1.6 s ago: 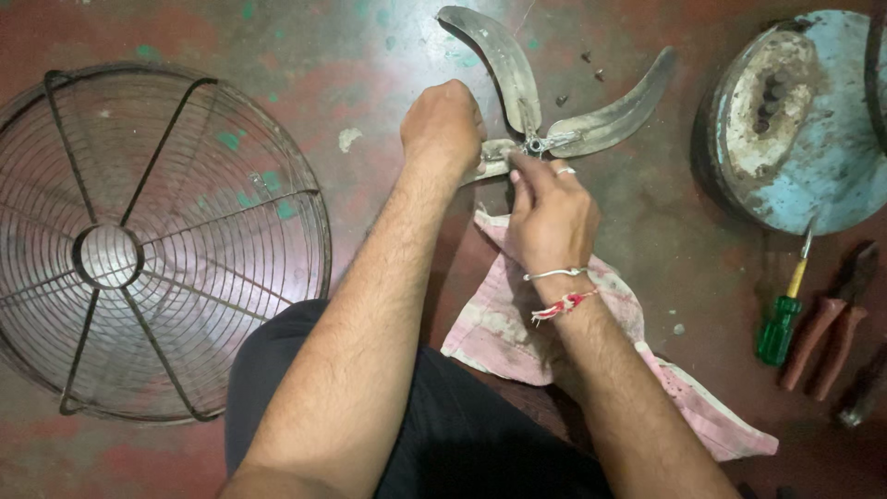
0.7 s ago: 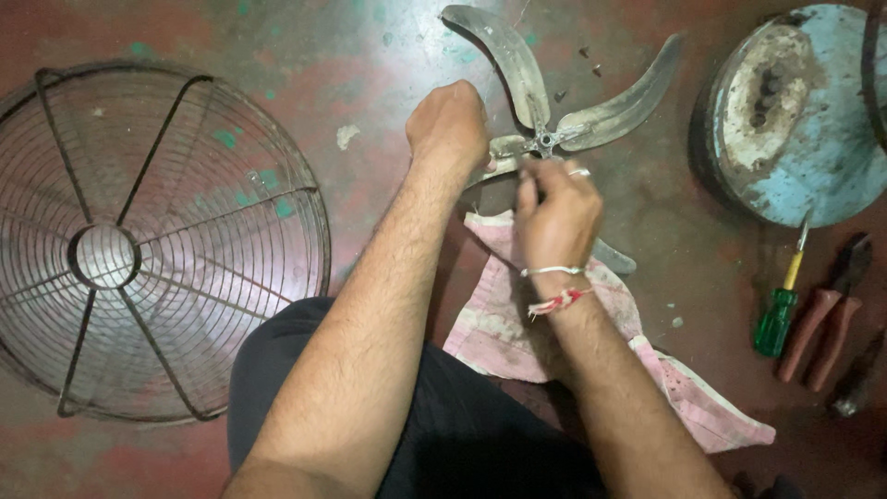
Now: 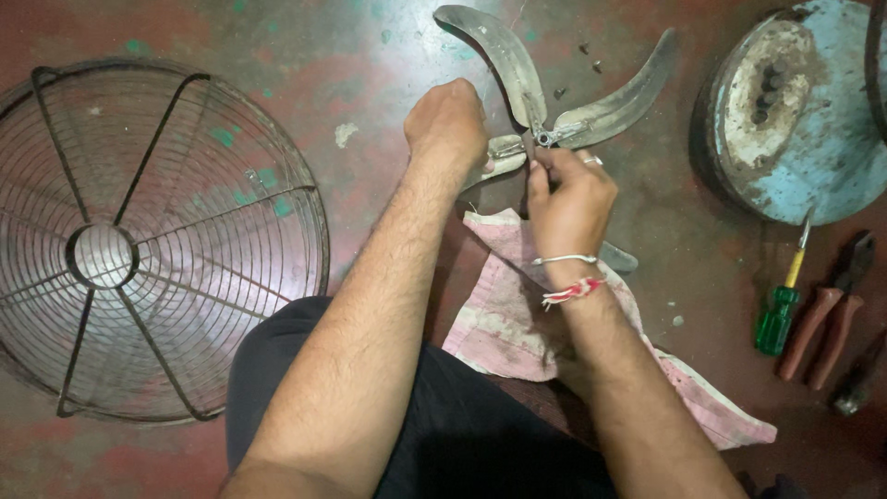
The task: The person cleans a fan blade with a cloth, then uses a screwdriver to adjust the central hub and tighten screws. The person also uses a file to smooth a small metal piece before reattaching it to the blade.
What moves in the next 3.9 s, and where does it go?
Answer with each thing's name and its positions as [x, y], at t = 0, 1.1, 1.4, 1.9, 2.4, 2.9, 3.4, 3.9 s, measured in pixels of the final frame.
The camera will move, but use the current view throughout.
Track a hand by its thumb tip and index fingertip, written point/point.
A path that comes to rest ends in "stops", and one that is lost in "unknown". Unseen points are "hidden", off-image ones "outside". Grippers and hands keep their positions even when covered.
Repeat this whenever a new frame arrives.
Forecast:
four-bladed metal fan blade: [543, 139] [542, 139] [542, 140] [547, 139] [545, 137] [538, 143] [541, 102] [529, 94]
thin flat metal file: [531, 150] [524, 166] [528, 159] [527, 164] [534, 152] [581, 139] [551, 166] [587, 148]
left hand: [481, 146]/[471, 115] [474, 131]/[466, 111] [479, 138]/[470, 114] [480, 149]/[470, 120] [478, 146]/[468, 116] [483, 164]/[482, 131] [490, 98]/[488, 72] [509, 143]/[493, 118]
right hand: [535, 164]/[539, 152] [530, 179]/[535, 165] [536, 178]/[538, 164] [531, 177]/[529, 164] [542, 172]/[545, 157] [587, 169]/[593, 142] [556, 191]/[556, 186] [588, 173]/[594, 167]

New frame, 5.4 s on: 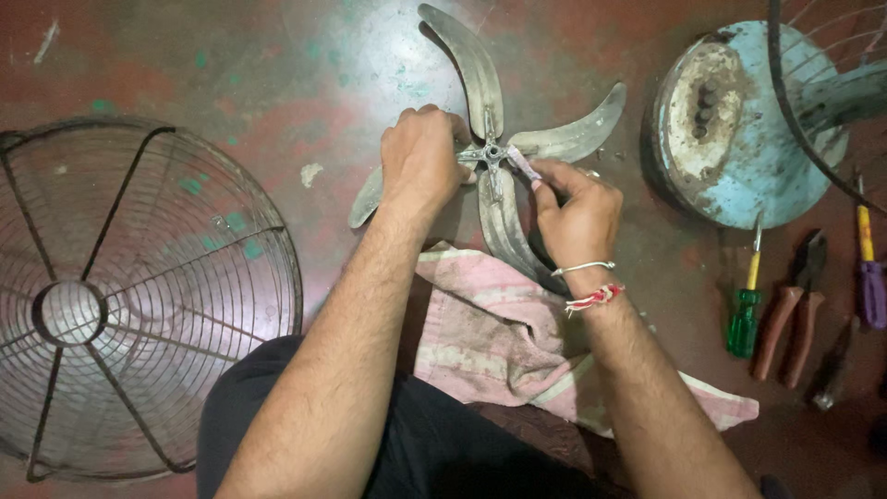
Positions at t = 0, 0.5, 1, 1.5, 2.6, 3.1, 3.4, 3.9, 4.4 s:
thin flat metal file: [524, 165] [520, 165] [513, 174] [512, 176] [509, 180] [510, 183] [513, 186] [512, 194] [506, 187]
right hand: [540, 183]/[538, 161] [536, 187]/[534, 165] [532, 190]/[529, 168] [530, 188]/[527, 167] [527, 188]/[519, 173] [533, 196]/[516, 178] [536, 192]/[521, 179] [532, 202]/[518, 184] [536, 195]/[523, 178]

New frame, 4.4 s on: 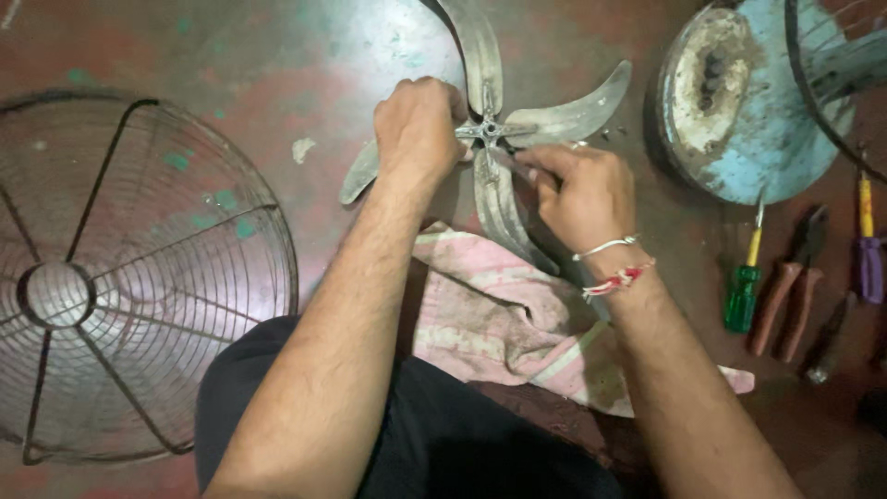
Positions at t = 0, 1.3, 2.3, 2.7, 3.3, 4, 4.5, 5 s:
thin flat metal file: [511, 164] [538, 139] [550, 143] [546, 140] [526, 134] [507, 126] [503, 130] [534, 168]
right hand: [543, 172]/[529, 154] [545, 166]/[544, 146] [544, 167]/[551, 147] [541, 164]/[549, 143] [530, 164]/[535, 138] [520, 150]/[517, 127] [518, 147]/[512, 127] [552, 177]/[556, 167]

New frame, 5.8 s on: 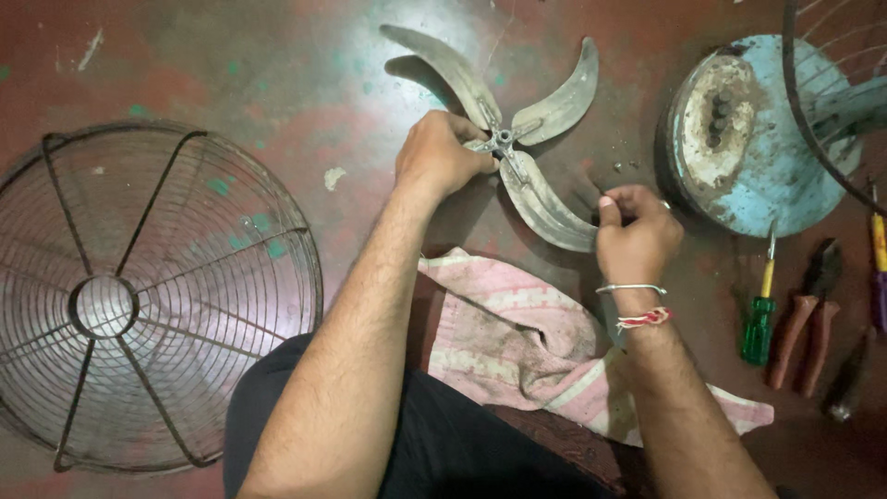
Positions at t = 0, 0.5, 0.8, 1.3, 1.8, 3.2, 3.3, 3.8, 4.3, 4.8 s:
four-bladed metal fan blade: [503, 139] [502, 138] [494, 123] [494, 110] [513, 120] [522, 104] [513, 112] [487, 74] [452, 54] [436, 42]
thin flat metal file: [589, 194] [599, 182] [636, 224] stops
pink striped cloth: [534, 340] [534, 340] [534, 340] [503, 297] [517, 228] [539, 259] [607, 262] [622, 277] [535, 288] [644, 300]
left hand: [493, 167]/[481, 139] [491, 158]/[485, 142] [485, 141]/[481, 133] [485, 123]/[474, 118] [498, 123]/[499, 130] [502, 76]/[513, 116] [485, 64]/[493, 120] [442, 42]/[448, 100] [400, 38]/[424, 85] [379, 29]/[403, 84]
right hand: [606, 200]/[611, 198] [614, 197]/[619, 194] [630, 185]/[646, 197] [521, 242]/[522, 224] [515, 135]/[513, 97] [523, 147]/[522, 98] [506, 170]/[498, 122] [489, 204]/[472, 171] [504, 294]/[523, 287] [750, 215]/[710, 219]

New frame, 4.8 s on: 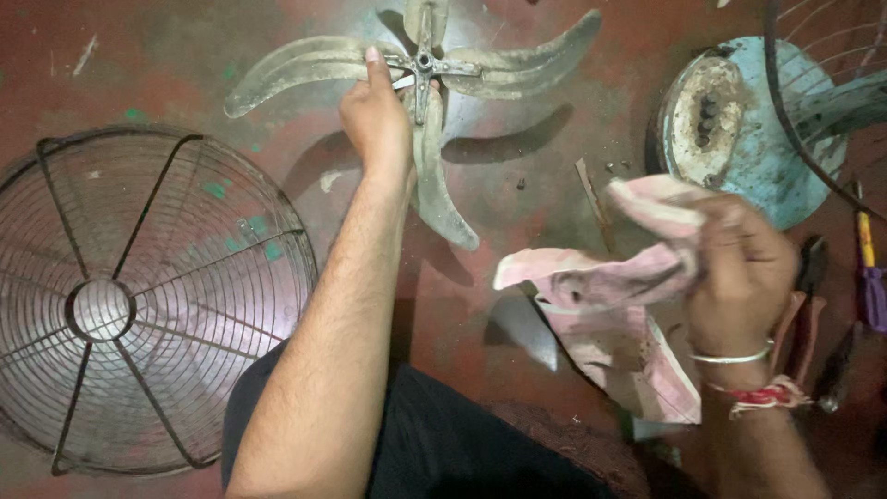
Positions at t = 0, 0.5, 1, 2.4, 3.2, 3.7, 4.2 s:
four-bladed metal fan blade: [423, 64] [409, 63] [371, 52] [410, 57] [429, 74] [434, 78] [396, 69]
thin flat metal file: [596, 207] [596, 207] [596, 207] [596, 207] [609, 194] [604, 199] [609, 207]
pink striped cloth: [621, 298] [659, 297] [656, 314] [710, 301] [701, 297] stops
left hand: [369, 54]/[394, 104] [358, 54]/[379, 108] [332, 63]/[358, 91] [365, 62]/[389, 82] [386, 71]/[402, 92] [396, 76]/[408, 93] [363, 76]/[380, 88]
right hand: [719, 212]/[684, 219] [721, 214]/[735, 212] [658, 225]/[682, 193] [657, 219]/[663, 199] [598, 227]/[605, 210] [602, 227]/[609, 215] [617, 239]/[626, 221]

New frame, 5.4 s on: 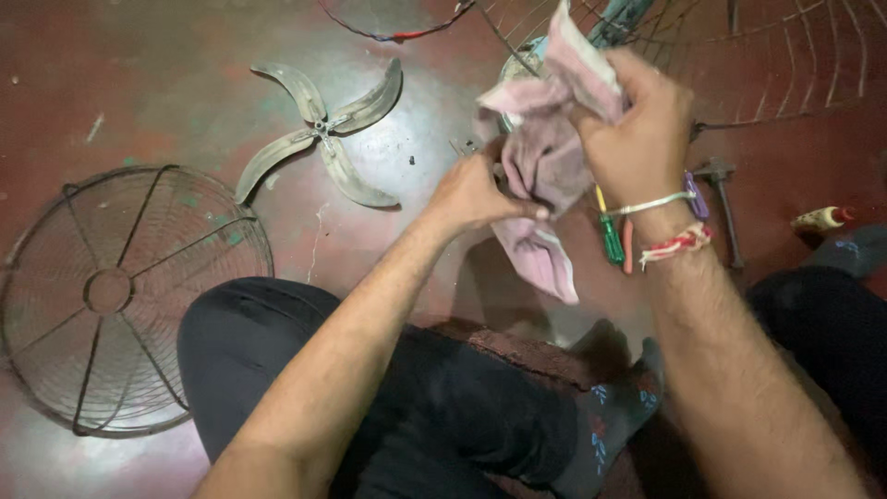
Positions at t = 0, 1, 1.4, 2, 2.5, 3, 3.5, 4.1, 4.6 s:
pink striped cloth: [543, 146] [512, 55] [516, 89] [535, 76] [512, 79] [442, 115] [354, 85] [330, 99] [315, 49]
left hand: [534, 217]/[502, 138] outside/[407, 7] [501, 102]/[511, 59] [517, 138]/[490, 83] [484, 99]/[479, 83] [415, 112]/[424, 98] [309, 60]/[332, 40] [284, 85]/[313, 54] [331, 61]/[331, 50]
right hand: [579, 109]/[581, 69] [590, 38]/[595, 66] [509, 112]/[523, 77] [511, 113]/[519, 86] [488, 128]/[501, 97] [436, 154]/[459, 137] [370, 127]/[401, 60] [401, 97]/[371, 40] [367, 123]/[358, 40]

